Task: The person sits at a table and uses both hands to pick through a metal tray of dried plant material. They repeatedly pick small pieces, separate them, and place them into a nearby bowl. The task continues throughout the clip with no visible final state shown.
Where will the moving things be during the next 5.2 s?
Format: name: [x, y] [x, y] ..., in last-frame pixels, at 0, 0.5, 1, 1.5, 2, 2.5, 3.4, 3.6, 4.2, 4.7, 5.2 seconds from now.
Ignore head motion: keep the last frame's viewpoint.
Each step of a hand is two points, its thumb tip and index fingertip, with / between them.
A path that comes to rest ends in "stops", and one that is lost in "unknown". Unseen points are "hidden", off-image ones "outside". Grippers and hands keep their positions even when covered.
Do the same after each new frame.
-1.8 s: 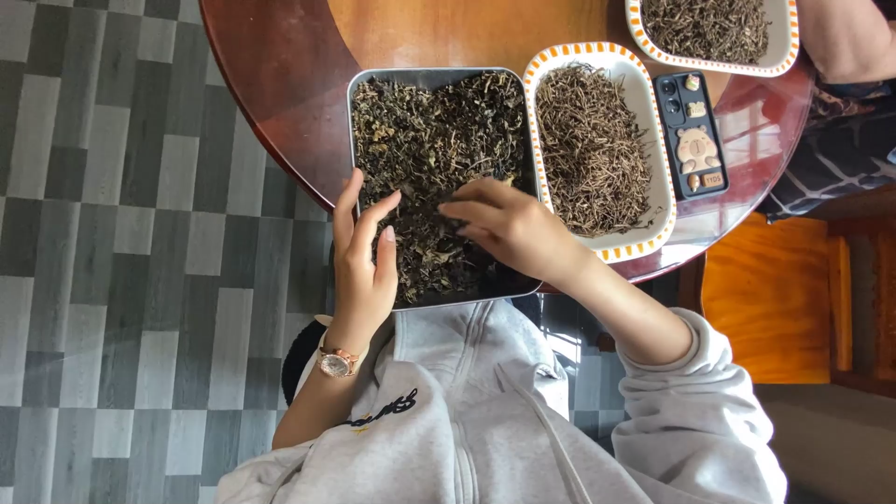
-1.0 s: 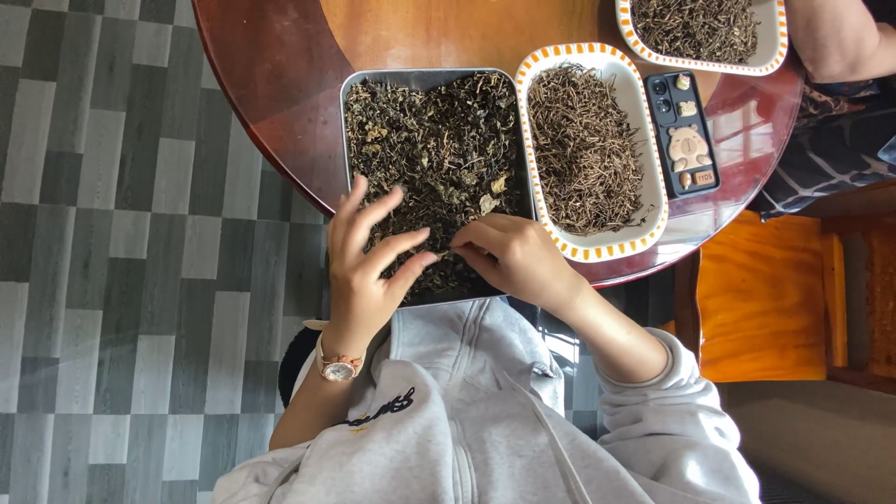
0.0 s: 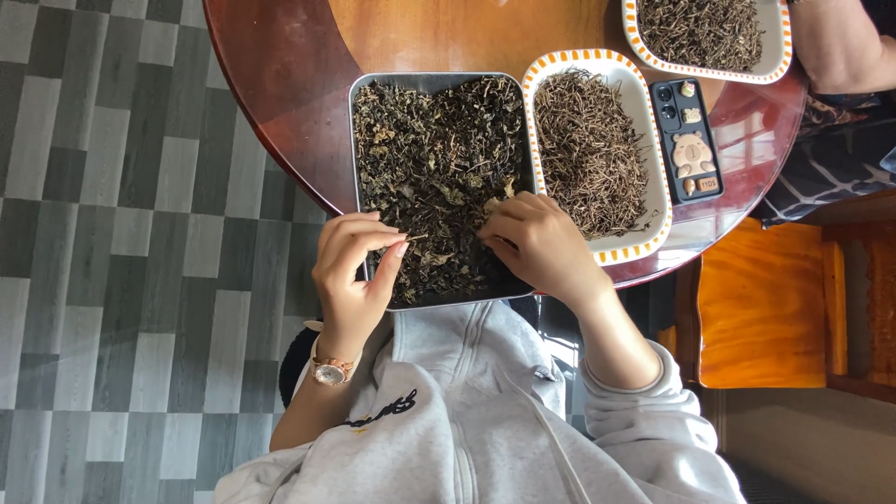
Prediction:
thin pale dried stem: [416, 237] [417, 238] [430, 246] [433, 251] [431, 250] [418, 237] [418, 235] [418, 237] [418, 236] [418, 236] [438, 267]
left hand: [405, 240]/[403, 241] [407, 242]/[404, 242] [418, 247]/[417, 248] [423, 250]/[421, 251] [419, 251]/[417, 252] [407, 238]/[406, 239] [407, 237]/[405, 238] [406, 239]/[406, 239] [406, 238]/[406, 238] [407, 238]/[406, 239] [430, 267]/[429, 268]
right hand: [485, 239]/[489, 235] [454, 206]/[460, 212] [475, 230]/[469, 222] [492, 213]/[486, 193] [477, 240]/[479, 238] [425, 269]/[409, 236] [461, 264]/[425, 236] [461, 260]/[435, 235] [444, 233]/[432, 232] [441, 242]/[446, 241] [454, 258]/[453, 261]

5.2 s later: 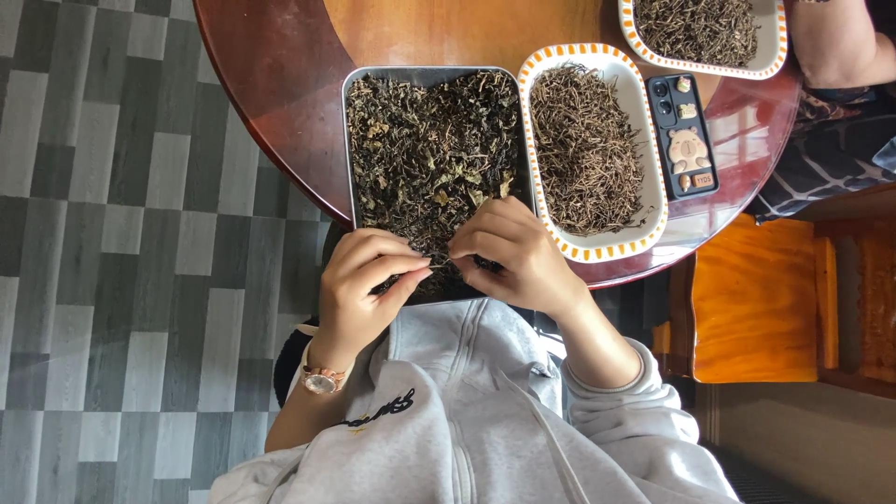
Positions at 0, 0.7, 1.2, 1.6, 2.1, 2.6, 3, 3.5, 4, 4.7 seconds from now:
left hand: [427, 264]/[426, 266] [429, 264]/[431, 268] [431, 266]/[433, 270] [411, 250]/[419, 245] [370, 231]/[403, 223] [356, 230]/[395, 220] [357, 236]/[397, 225] [363, 236]/[399, 228] stops
right hand: [450, 256]/[450, 259] [439, 267]/[435, 270] [436, 283]/[430, 258] [503, 206]/[503, 204] [446, 240]/[439, 224] [415, 275]/[380, 245] [459, 264]/[444, 253] [471, 253]/[440, 221] [469, 269]/[459, 255] [428, 241]/[432, 233]

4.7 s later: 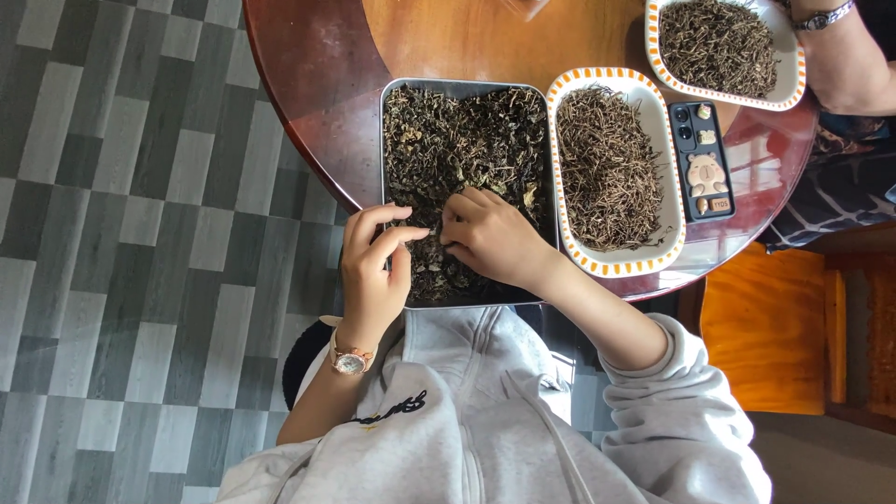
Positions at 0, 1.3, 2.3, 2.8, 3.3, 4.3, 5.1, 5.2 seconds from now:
left hand: [392, 239]/[425, 235] [445, 252]/[443, 256] [451, 255]/[445, 257] [443, 251]/[441, 253] stops
right hand: [449, 246]/[453, 239] [466, 253]/[461, 228] [460, 265]/[448, 235] [471, 256]/[460, 239] [502, 278]/[498, 264] [456, 257]/[430, 234] [479, 260]/[470, 234] [484, 267]/[475, 250]

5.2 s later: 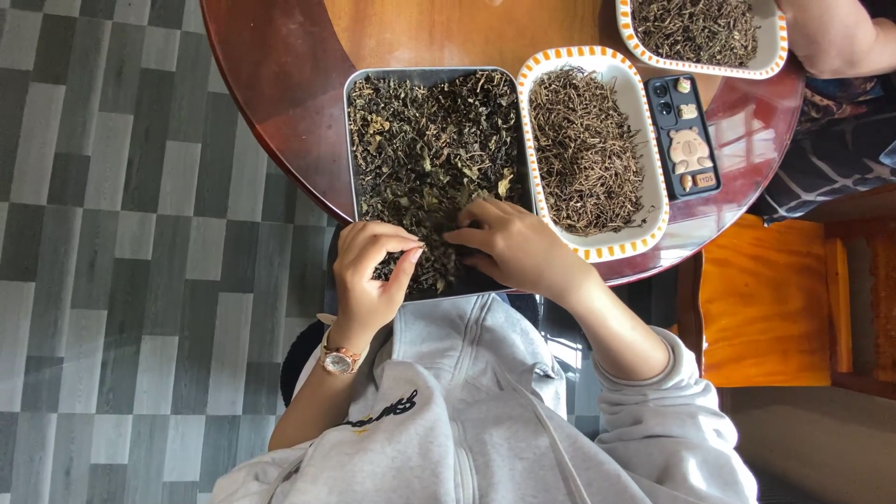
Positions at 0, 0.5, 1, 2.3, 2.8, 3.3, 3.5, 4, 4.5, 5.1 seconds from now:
short brown dried stem: [424, 246] [423, 247] [422, 246] [423, 248] [423, 247] [428, 245] [431, 248] [450, 249] [458, 247] [575, 161]
left hand: [417, 244]/[417, 247] [415, 244]/[416, 249] [416, 245]/[416, 249] [418, 245]/[416, 250] [418, 246]/[417, 251] [424, 246]/[421, 249] [426, 248]/[424, 251] [445, 248]/[442, 251] [453, 248]/[460, 252] [463, 255]/[469, 249]
right hand: [465, 260]/[454, 244] [442, 258]/[444, 254] [448, 230]/[443, 225] [457, 232]/[458, 229] [453, 220]/[463, 228] [467, 220]/[460, 216] [477, 223]/[469, 213] [476, 236]/[481, 230] [460, 249]/[463, 246] [580, 173]/[581, 154]

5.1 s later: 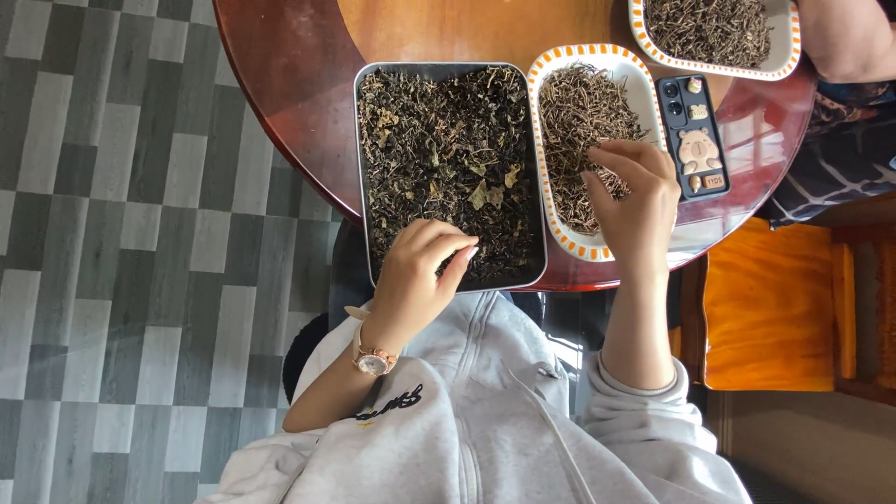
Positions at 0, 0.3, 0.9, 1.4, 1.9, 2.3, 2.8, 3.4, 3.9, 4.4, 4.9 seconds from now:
left hand: [470, 250]/[477, 244] [472, 254]/[476, 248] [477, 258]/[482, 254] [446, 244]/[452, 246] [472, 155]/[473, 149] [481, 172]/[484, 175] [498, 256]/[518, 215] [478, 224]/[507, 227] [437, 163]/[450, 151] [441, 249]/[497, 175] [448, 233]/[495, 214]
right hand: [590, 170]/[592, 151] [592, 160]/[592, 152] [497, 173]/[499, 163] [541, 177]/[546, 168] [585, 195]/[592, 177] [534, 233]/[537, 218] [571, 209]/[577, 200] [512, 282]/[508, 270] stops

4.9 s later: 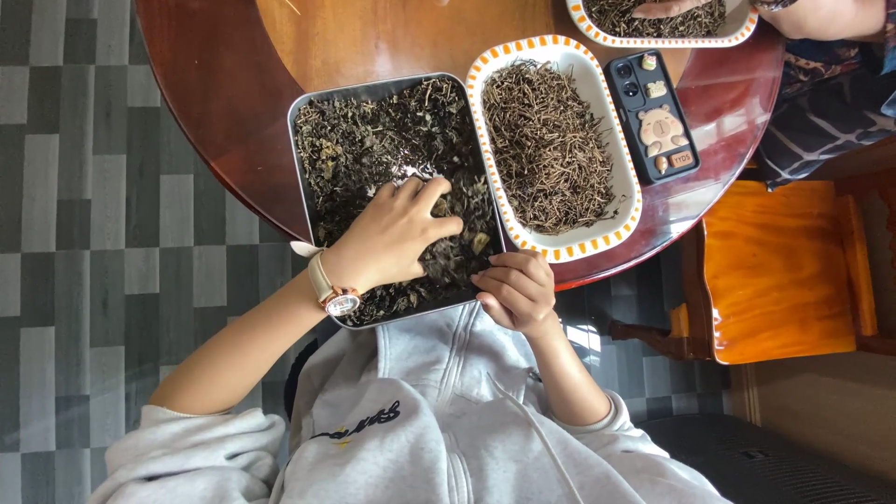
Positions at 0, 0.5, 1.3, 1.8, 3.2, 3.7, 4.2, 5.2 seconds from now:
left hand: [412, 251]/[457, 226] [412, 233]/[439, 202] [429, 278]/[467, 260] [400, 227]/[439, 218] [405, 237]/[408, 239] [399, 263]/[394, 264] [392, 255]/[387, 264] [402, 258]/[397, 259]
right hand: [479, 296]/[477, 284] [479, 296]/[475, 282] [478, 295]/[477, 284] [479, 294]/[475, 282] [480, 294]/[474, 281] [431, 226]/[434, 222] [422, 229]/[427, 230] [408, 251]/[400, 246]

